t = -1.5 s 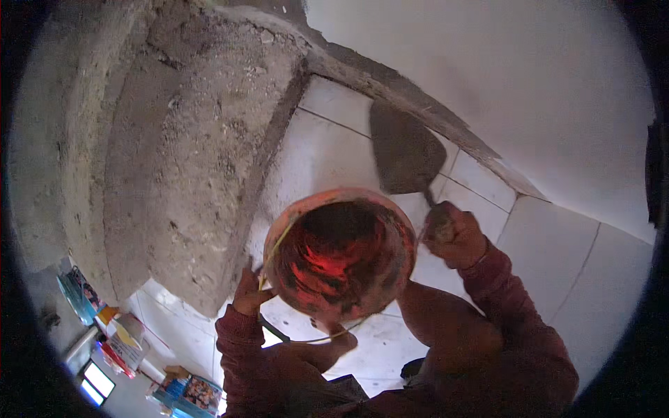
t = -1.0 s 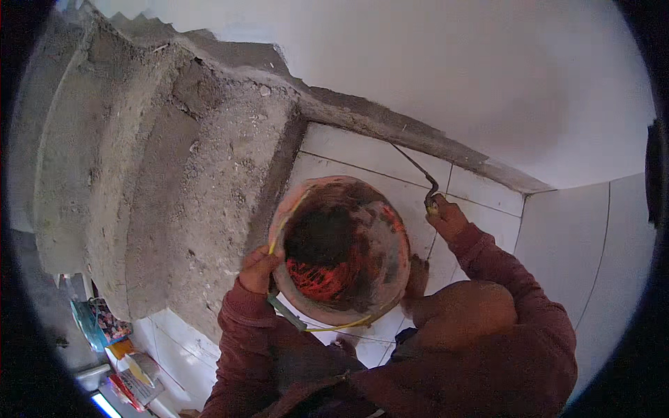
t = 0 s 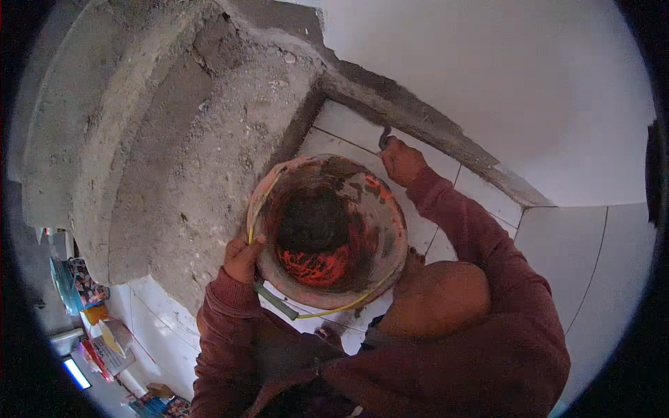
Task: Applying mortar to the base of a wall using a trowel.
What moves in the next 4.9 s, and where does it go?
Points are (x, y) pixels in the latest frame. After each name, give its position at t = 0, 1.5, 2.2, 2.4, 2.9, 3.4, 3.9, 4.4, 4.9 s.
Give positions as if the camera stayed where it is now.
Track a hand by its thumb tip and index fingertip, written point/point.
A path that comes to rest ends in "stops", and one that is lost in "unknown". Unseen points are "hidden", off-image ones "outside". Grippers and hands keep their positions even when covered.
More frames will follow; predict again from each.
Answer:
orange mortar bucket with yellow handle: (326, 232) (341, 226) (345, 228) (343, 227) (342, 222) (342, 220) (324, 212) (363, 235) (367, 241)
pointed metal trowel: (374, 115) (404, 157) (395, 132) (386, 143) (439, 159) (439, 199) (424, 245) (426, 200) (367, 208)
left hand: (261, 237)/(267, 233) (276, 220)/(276, 224) (281, 226)/(283, 220) (278, 226)/(282, 217) (275, 215)/(277, 204) (268, 201)/(274, 197) (242, 191)/(253, 189) (310, 221)/(312, 218) (323, 236)/(322, 236)
right hand: (386, 152)/(395, 143) (416, 195)/(423, 185) (400, 169)/(405, 167) (412, 179)/(417, 170) (457, 196)/(463, 188) (442, 242)/(449, 233) (450, 272)/(452, 266) (458, 242)/(459, 229) (395, 238)/(399, 223)

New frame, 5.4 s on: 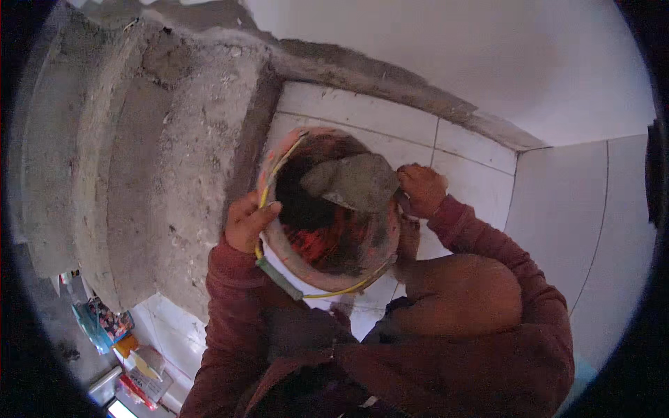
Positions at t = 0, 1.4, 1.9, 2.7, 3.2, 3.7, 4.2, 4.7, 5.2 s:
pointed metal trowel: (358, 182) (386, 101) (389, 98) (372, 84) (375, 89) (379, 91) (384, 88) (405, 91) (337, 163)
left hand: (276, 207)/(278, 203) (261, 232)/(265, 222) (262, 226)/(265, 220) (264, 224)/(266, 219) (262, 224)/(265, 218) (264, 226)/(264, 224) (262, 224)/(265, 213) (263, 219)/(265, 213) (278, 215)/(280, 210)
right hand: (402, 193)/(399, 173) (402, 130)/(412, 127) (404, 126)/(413, 119) (386, 112)/(395, 113) (389, 117)/(398, 113) (393, 122)/(402, 116) (398, 116)/(405, 109) (420, 115)/(426, 116) (384, 180)/(370, 166)

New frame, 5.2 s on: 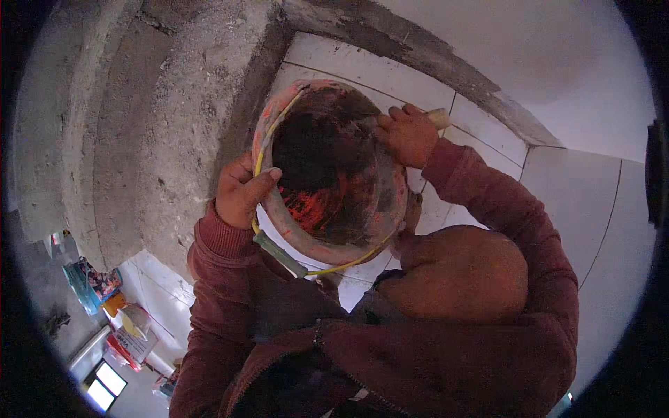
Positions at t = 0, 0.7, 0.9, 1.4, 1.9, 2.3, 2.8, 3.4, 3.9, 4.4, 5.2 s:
pointed metal trowel: (345, 123) (369, 147) (421, 107) (441, 71) (421, 64) (416, 64) (404, 57) (445, 75) (441, 70) (410, 57) (379, 46)
left hand: (275, 173)/(278, 167) (259, 169)/(260, 167) (256, 171)/(258, 166) (258, 167)/(258, 165) (257, 168)/(260, 160) (259, 169)/(261, 162) (262, 168)/(264, 161) (259, 168)/(261, 162) (257, 169)/(261, 162) (259, 170)/(262, 163) (258, 175)/(260, 167)
right hand: (393, 148)/(380, 132) (412, 163)/(412, 148) (443, 142)/(447, 133) (455, 104)/(458, 109) (434, 98)/(441, 96) (435, 97)/(444, 100) (424, 90)/(431, 89) (465, 104)/(471, 111) (453, 101)/(458, 99) (426, 97)/(435, 95) (394, 83)/(404, 84)

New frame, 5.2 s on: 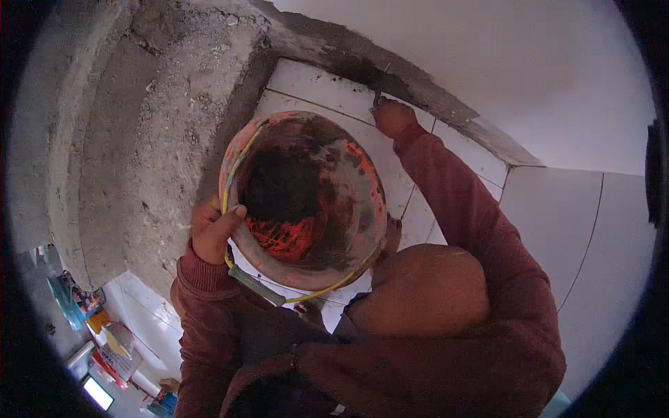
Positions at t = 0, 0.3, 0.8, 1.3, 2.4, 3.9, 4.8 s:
pointed metal trowel: (360, 73) (374, 76) (313, 159) (341, 150) (343, 69) (312, 184) (342, 64)
left hand: (240, 207)/(242, 199) (238, 211)/(242, 204) (252, 210)/(254, 206) (242, 209)/(244, 206) (236, 219)/(242, 209) (247, 204)/(247, 204) (238, 213)/(240, 207)
right hand: (373, 111)/(383, 111) (388, 100)/(393, 97) (358, 177)/(341, 162) (383, 171)/(381, 154) (361, 92)/(369, 88) (366, 184)/(351, 169) (363, 93)/(375, 94)

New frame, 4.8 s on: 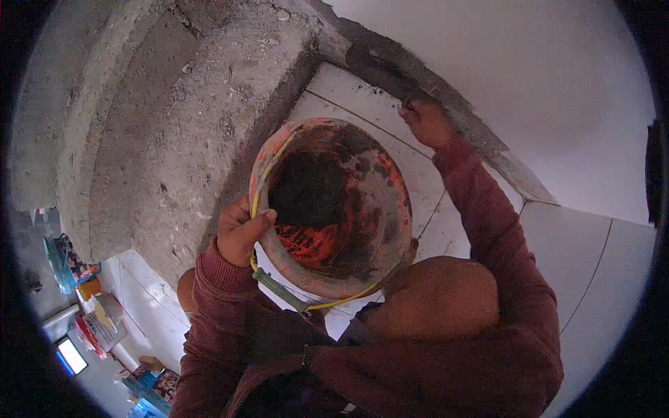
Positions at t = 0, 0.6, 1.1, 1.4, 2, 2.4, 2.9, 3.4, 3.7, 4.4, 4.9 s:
pointed metal trowel: (385, 79) (386, 82) (378, 81) (376, 77) (365, 72) (402, 87) (402, 97) (384, 96) (377, 79) (378, 63) (364, 70)
right hand: (402, 112)/(412, 114) (399, 114)/(407, 115) (389, 112)/(398, 108) (394, 102)/(406, 109) (383, 99)/(393, 96) (419, 111)/(420, 119) (415, 123)/(422, 119) (397, 121)/(404, 122) (388, 109)/(398, 109) (396, 90)/(406, 103) (382, 93)/(392, 96)

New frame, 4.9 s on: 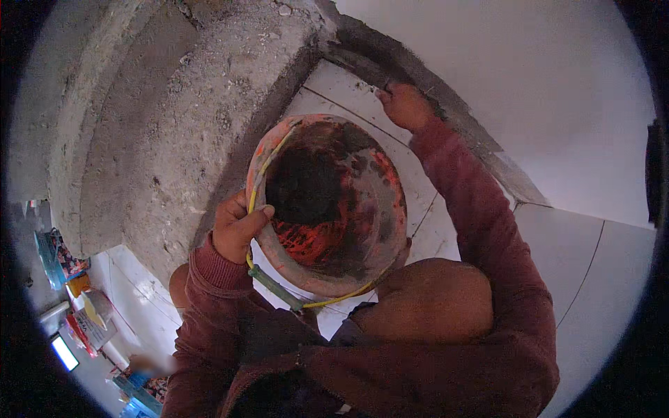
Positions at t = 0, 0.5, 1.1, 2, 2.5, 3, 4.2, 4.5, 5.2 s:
pointed metal trowel: (362, 68) (368, 152) (342, 167) (376, 98) (378, 80) (360, 83) (373, 77) (372, 84) (364, 69)
left hand: (269, 210)/(270, 204) (267, 205)/(266, 205) (281, 198)/(278, 203) (257, 202)/(261, 199) (257, 208)/(259, 205) stops
right hand: (380, 91)/(389, 94) (414, 167)/(418, 161) (391, 185)/(387, 165) (394, 133)/(400, 127) (390, 115)/(395, 115) (374, 108)/(383, 108) (389, 111)/(395, 117) (383, 111)/(393, 114) (381, 91)/(391, 97)

